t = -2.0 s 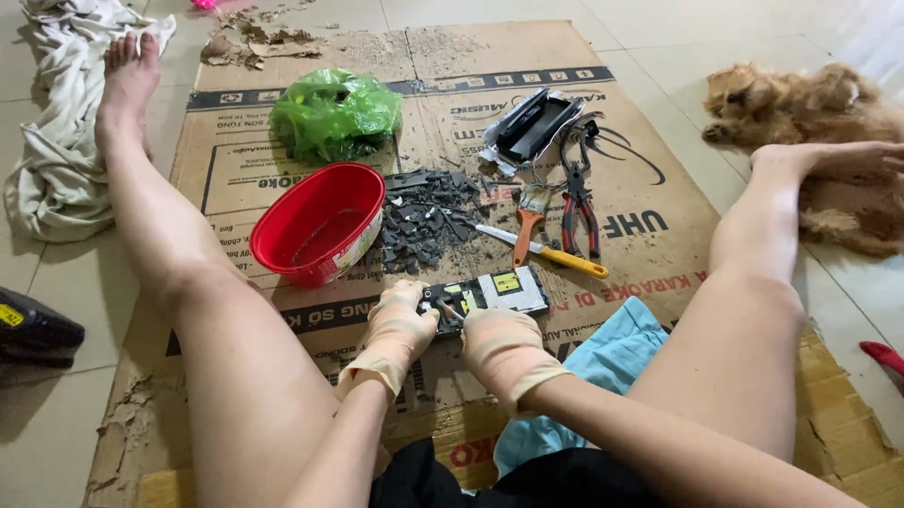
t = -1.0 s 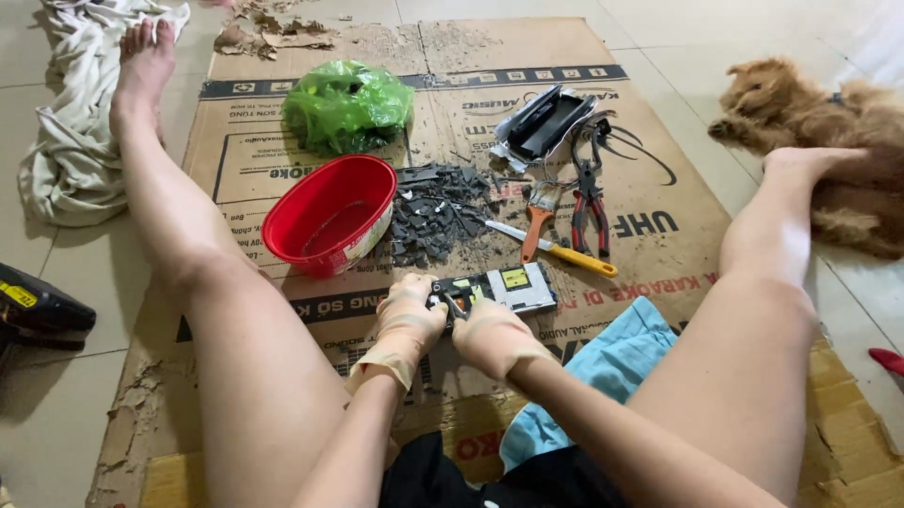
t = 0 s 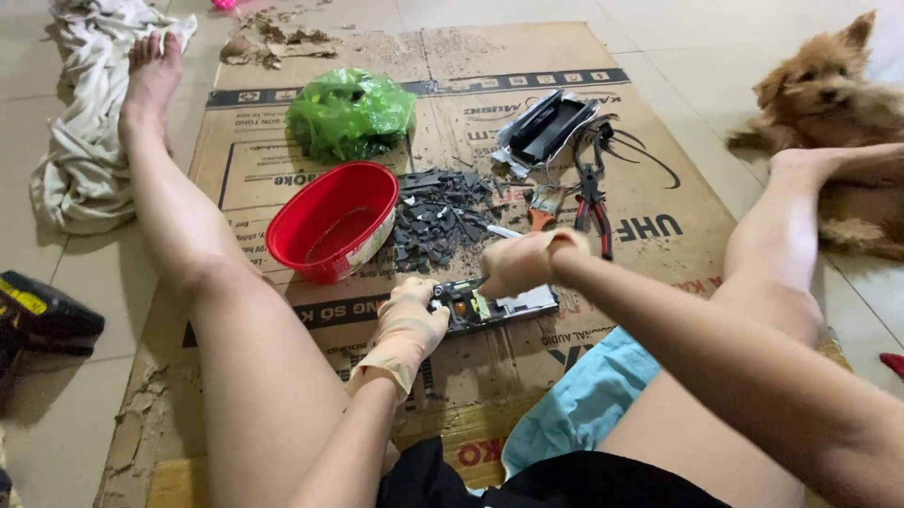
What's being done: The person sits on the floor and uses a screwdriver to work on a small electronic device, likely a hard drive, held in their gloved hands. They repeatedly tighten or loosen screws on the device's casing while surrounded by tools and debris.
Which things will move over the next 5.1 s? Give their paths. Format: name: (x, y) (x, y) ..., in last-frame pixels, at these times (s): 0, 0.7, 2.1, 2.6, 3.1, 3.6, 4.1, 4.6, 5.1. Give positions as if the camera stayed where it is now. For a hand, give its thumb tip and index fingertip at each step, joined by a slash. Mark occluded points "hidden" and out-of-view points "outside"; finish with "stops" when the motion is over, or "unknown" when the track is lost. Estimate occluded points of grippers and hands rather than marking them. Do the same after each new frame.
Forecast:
screwdriver: (475, 282) (471, 271) (489, 280) (523, 312) (507, 317) (482, 319) (484, 327) (469, 336) (464, 335)
black and silver electronic device: (493, 302) (489, 294) (489, 288) (495, 291) (500, 285) (485, 290) stops
left hand: (445, 303)/(441, 288) (448, 293)/(439, 288) (425, 256)/(427, 273) (439, 261)/(413, 234) (444, 277)/(446, 276) (410, 296)/(402, 281) (453, 340)/(429, 285) stops
right hand: (500, 289)/(524, 284) (483, 270)/(498, 258) (506, 287)/(515, 283) (535, 330)/(539, 343) (521, 339)/(530, 343) (493, 340)/(495, 339) (492, 344)/(498, 332) (483, 347)/(493, 341) (478, 358)/(486, 354)

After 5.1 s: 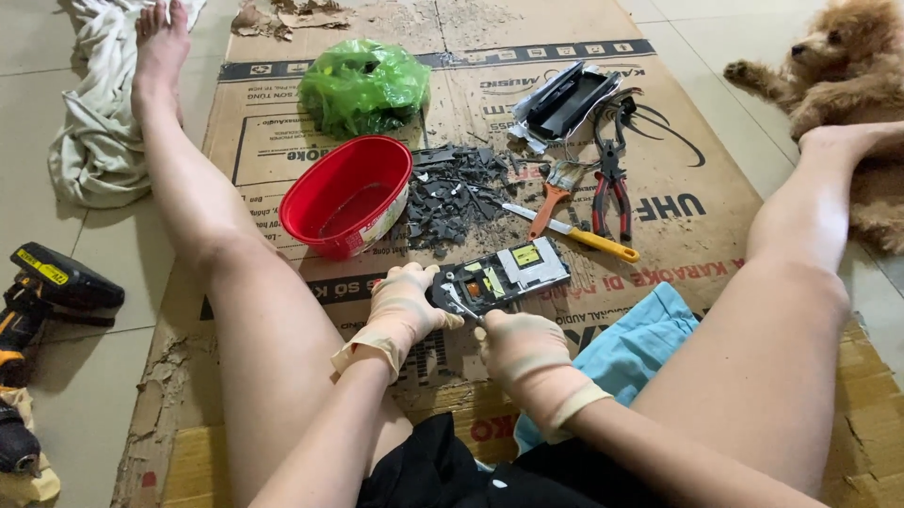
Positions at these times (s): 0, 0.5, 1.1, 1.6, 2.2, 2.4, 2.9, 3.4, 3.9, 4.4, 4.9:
screwdriver: (473, 316) (475, 315) (477, 315) (479, 287) (469, 298) (468, 298) (472, 295) (479, 302) stops
left hand: (461, 327)/(435, 273) (458, 327)/(433, 274) (459, 326)/(433, 275) (457, 328)/(432, 276) (458, 331)/(435, 276) (457, 330)/(435, 276) (461, 321)/(432, 270) (443, 291)/(442, 277) (443, 288)/(440, 282) (441, 254)/(439, 216) (451, 280)/(450, 258)
right hand: (487, 338)/(494, 335) (481, 336)/(490, 337) (487, 328)/(496, 326) (497, 300)/(497, 295) (476, 310)/(483, 310) (474, 313)/(481, 311) (483, 305)/(489, 310) (477, 317)/(488, 325) (475, 319)/(490, 333) stops

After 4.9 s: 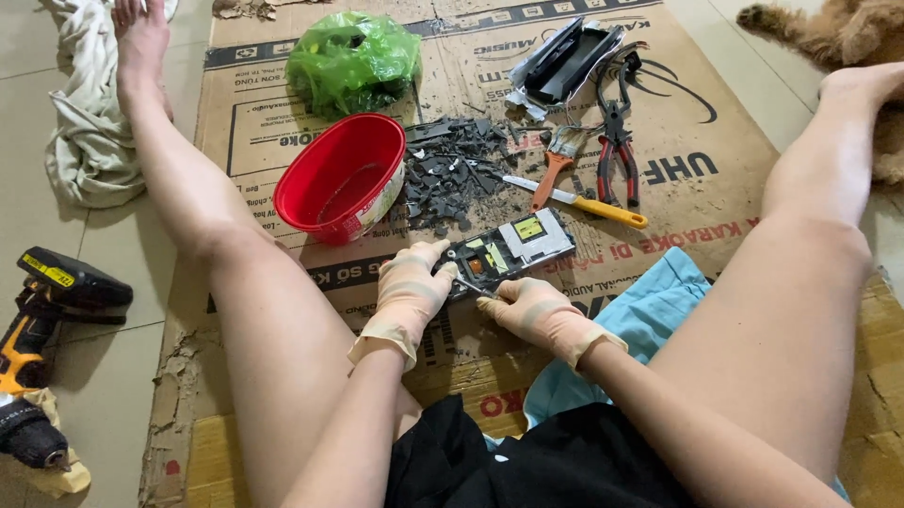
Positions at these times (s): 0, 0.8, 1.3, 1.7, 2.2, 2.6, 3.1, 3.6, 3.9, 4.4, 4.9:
screwdriver: (482, 292) (483, 293) (497, 268) (486, 273) (460, 270) stops
left hand: (453, 265)/(451, 242) (458, 288)/(448, 243) (462, 286)/(445, 250) (456, 280)/(442, 249) (452, 291)/(440, 261) (453, 292)/(439, 266) (451, 290)/(437, 268) (451, 288)/(437, 263) stops
right hand: (478, 307)/(494, 319) (480, 309)/(492, 316) (506, 290)/(507, 270) (495, 286)/(497, 282) (473, 284)/(479, 286) (475, 284)/(484, 292) (472, 282)/(481, 284) (472, 288)/(476, 285) (467, 287)/(479, 294) (466, 285)/(472, 295) (472, 271)/(481, 279)

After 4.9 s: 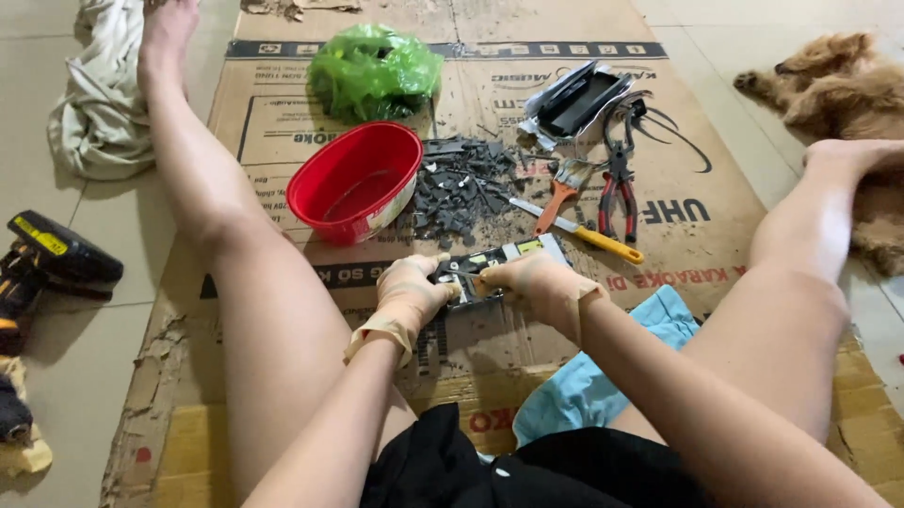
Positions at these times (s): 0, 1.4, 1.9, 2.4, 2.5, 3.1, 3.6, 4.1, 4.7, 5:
screwdriver: (473, 275) (510, 283) (511, 302) (516, 313) (517, 311) (503, 296) (499, 299) (497, 299) (489, 309) (494, 307)
black and silver electronic device: (500, 265) (519, 266) (519, 266) (519, 268) (519, 269) (501, 277) (503, 273) stops
left hand: (453, 288)/(446, 261) (441, 223)/(431, 232) (454, 255)/(439, 261) (447, 269)/(435, 270) (449, 272)/(436, 262) (459, 323)/(436, 267) stops
right hand: (486, 278)/(493, 287) (511, 300)/(509, 290) (523, 322)/(524, 316) (521, 330)/(528, 316) (525, 326)/(529, 312) (516, 301)/(522, 294) (514, 311)/(510, 302) (517, 313)/(515, 303) (505, 321)/(515, 323) (504, 323)/(517, 320)

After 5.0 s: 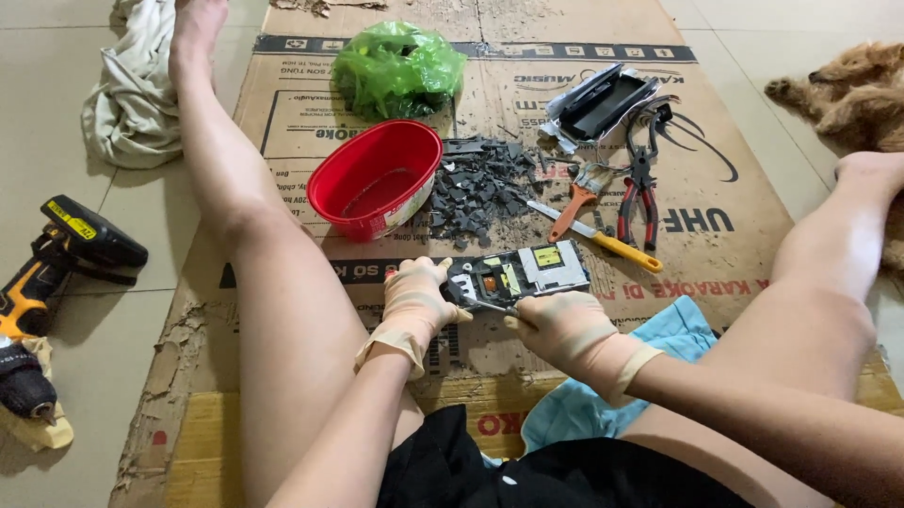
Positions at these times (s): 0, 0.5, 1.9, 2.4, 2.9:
screwdriver: (503, 310) (498, 311) (539, 273) (493, 323) (496, 317)
right hand: (513, 326)/(526, 324) (512, 324)/(517, 332) (551, 298)/(553, 296) (502, 342)/(501, 322) (507, 330)/(504, 319)

